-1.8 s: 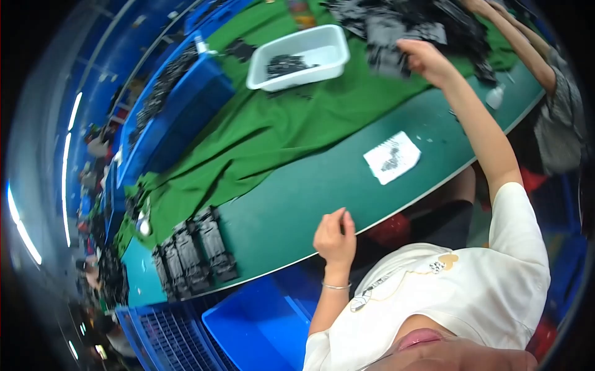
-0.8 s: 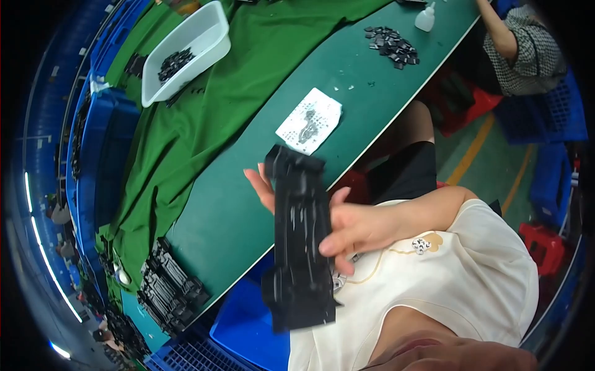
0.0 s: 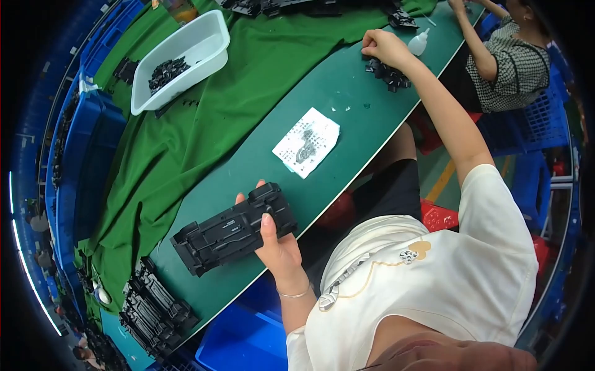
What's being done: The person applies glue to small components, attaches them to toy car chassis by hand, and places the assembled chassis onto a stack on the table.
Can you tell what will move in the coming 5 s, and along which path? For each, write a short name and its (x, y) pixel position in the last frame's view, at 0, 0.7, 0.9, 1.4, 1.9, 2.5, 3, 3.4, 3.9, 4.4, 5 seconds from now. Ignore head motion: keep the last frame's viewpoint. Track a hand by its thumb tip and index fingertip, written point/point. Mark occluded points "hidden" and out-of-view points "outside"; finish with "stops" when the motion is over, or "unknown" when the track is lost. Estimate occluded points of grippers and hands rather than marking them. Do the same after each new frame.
black toy car chassis: (234, 230) (235, 234) (234, 235) (233, 227) (233, 228) (236, 235) (239, 241) (239, 241) (241, 243) (238, 242) (240, 226)
small black plastic component: hidden (316, 145) (312, 145) (304, 151) (301, 153) (303, 158) (286, 189) (284, 188) (283, 188) (280, 188) hidden
left hand: (268, 215)/(240, 194) (282, 207)/(243, 192) (285, 207)/(242, 191) (271, 212)/(245, 190) (271, 211)/(246, 190) (286, 206)/(256, 186) (294, 208)/(263, 185) (294, 204)/(257, 185) (296, 204)/(259, 185) (295, 205)/(258, 186) (291, 207)/(251, 188)
right hand: (365, 50)/(367, 45) (321, 143)/(313, 138) (318, 144)/(310, 139) (313, 151)/(305, 145) (309, 153)/(303, 148) (309, 164)/(308, 154) (292, 194)/(288, 184) (291, 193)/(285, 184) (289, 192)/(286, 185) (289, 194)/(281, 185) (371, 67)/(370, 61)

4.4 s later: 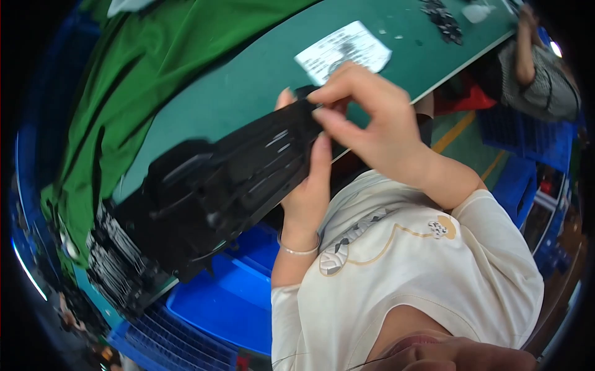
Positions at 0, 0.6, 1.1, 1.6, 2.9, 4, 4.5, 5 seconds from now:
black toy car chassis: (232, 181) (239, 156) (238, 156) (234, 156) stops
small black plastic component: hidden hidden hidden hidden (348, 62) (342, 63) (366, 54) (366, 57)
left hand: (329, 134)/(275, 96) (323, 136)/(262, 99) (321, 137)/(264, 100) (320, 138)/(266, 101) (315, 137)/(267, 97) stops
right hand: (324, 115)/(318, 99) (431, 9)/(431, 4) (427, 8)/(430, 3) outside (358, 65)/(351, 53) (352, 62)/(344, 54) (377, 62)/(372, 49) (376, 63)/(373, 52)

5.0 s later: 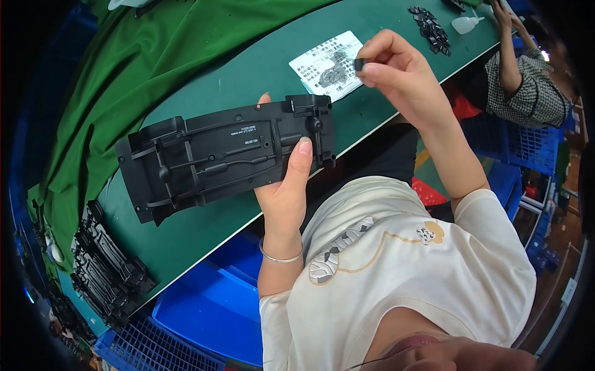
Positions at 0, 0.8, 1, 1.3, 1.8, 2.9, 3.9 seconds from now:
black toy car chassis: (228, 155) (225, 152) (223, 153) (223, 159) (215, 181) (216, 184) (216, 193)
small black plastic component: (359, 65) (333, 73) (338, 65) (332, 126) (312, 165) (306, 162) (302, 152)
left hand: (305, 138)/(262, 102) (305, 137)/(263, 100) (304, 137)/(261, 101) (302, 137)/(260, 97) (260, 153)/(248, 104) (282, 156)/(248, 103) (284, 160)/(236, 109)
right hand: (368, 71)/(366, 61) (343, 75)/(341, 69) (349, 72)/(346, 63) (341, 131)/(337, 114) (323, 173)/(318, 160) (320, 167)/(317, 155) (308, 157)/(317, 152)

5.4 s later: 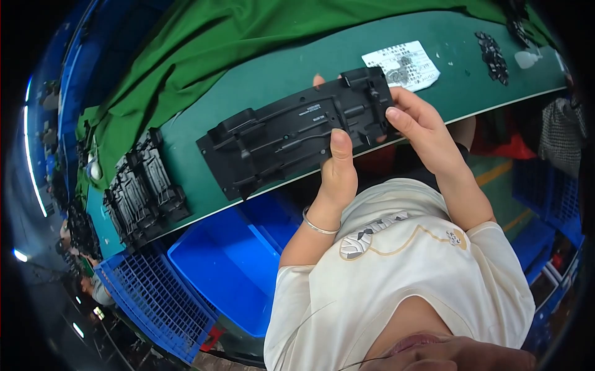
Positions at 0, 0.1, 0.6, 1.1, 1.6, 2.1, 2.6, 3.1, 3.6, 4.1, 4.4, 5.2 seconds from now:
black toy car chassis: (297, 132) (302, 133) (285, 125) (123, 194) (126, 189) (125, 200) stops
black toy car chassis: hidden hidden hidden hidden hidden outside (482, 6) (486, 106) (410, 144) (364, 133) (358, 132) (395, 174)
left hand: (341, 132)/(322, 83) (360, 144)/(349, 103) (260, 192)/(217, 147) (127, 209)/(107, 222) (130, 201)/(111, 205) (305, 130)/(298, 122) unknown
right hand: (387, 111)/(374, 98) (393, 103)/(373, 95) (364, 111)/(339, 99) (444, 79)/(432, 67) (516, 58)/(519, 50) unknown

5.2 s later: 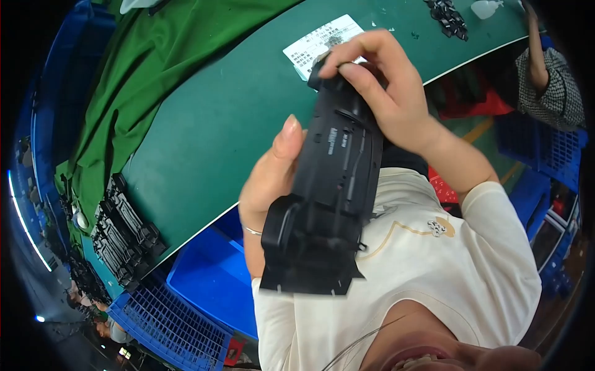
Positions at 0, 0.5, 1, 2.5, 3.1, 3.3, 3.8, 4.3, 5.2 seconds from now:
black toy car chassis: (330, 181) (278, 178) (264, 144) (257, 151) (256, 158) (257, 159) (260, 163) (267, 153) (261, 155)
small black plastic component: hidden hidden (335, 58) (343, 96) (332, 105) (331, 106) (332, 108) hidden hidden
left hand: (297, 124)/(345, 135) (313, 172)/(309, 125) (282, 153)/(281, 125) (295, 144)/(295, 128) (304, 147)/(299, 127) (305, 147)/(299, 126) (310, 148)/(306, 132) (305, 147)/(292, 126) (303, 144)/(299, 130)
right hand: (345, 67)/(340, 57) (364, 71)/(361, 62) (347, 60)/(335, 50) (346, 106)/(340, 87) (337, 115)/(334, 100) (337, 114)/(334, 100) (337, 114)/(335, 101) outside (345, 59)/(340, 50)

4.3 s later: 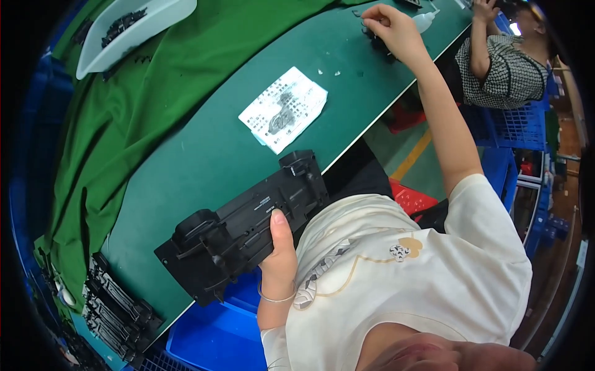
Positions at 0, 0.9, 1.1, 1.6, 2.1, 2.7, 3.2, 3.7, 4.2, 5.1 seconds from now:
black toy car chassis: (244, 225) (239, 228) (239, 227) (237, 229) (237, 229) (235, 230) (235, 232) (235, 233) (235, 234) (241, 237)
small black plastic component: hidden (295, 113) (290, 116) (280, 120) (281, 108) (315, 198) (312, 215) (308, 217) (306, 217) (308, 222)
left hand: (279, 213)/(261, 195) (276, 212)/(269, 198) (280, 213)/(269, 199) (279, 212)/(270, 197) (277, 211)/(272, 197) (274, 209)/(270, 199) (273, 208)/(272, 199) (274, 209)/(273, 200) (280, 211)/(270, 199) (280, 214)/(275, 202)
right hand: (366, 26)/(365, 19) (300, 120)/(295, 111) (299, 117)/(290, 108) (290, 120)/(282, 112) (292, 114)/(287, 103) (321, 197)/(317, 182) (317, 218)/(315, 211) (317, 218)/(314, 212) (316, 220)/(310, 213) (317, 216)/(317, 199)

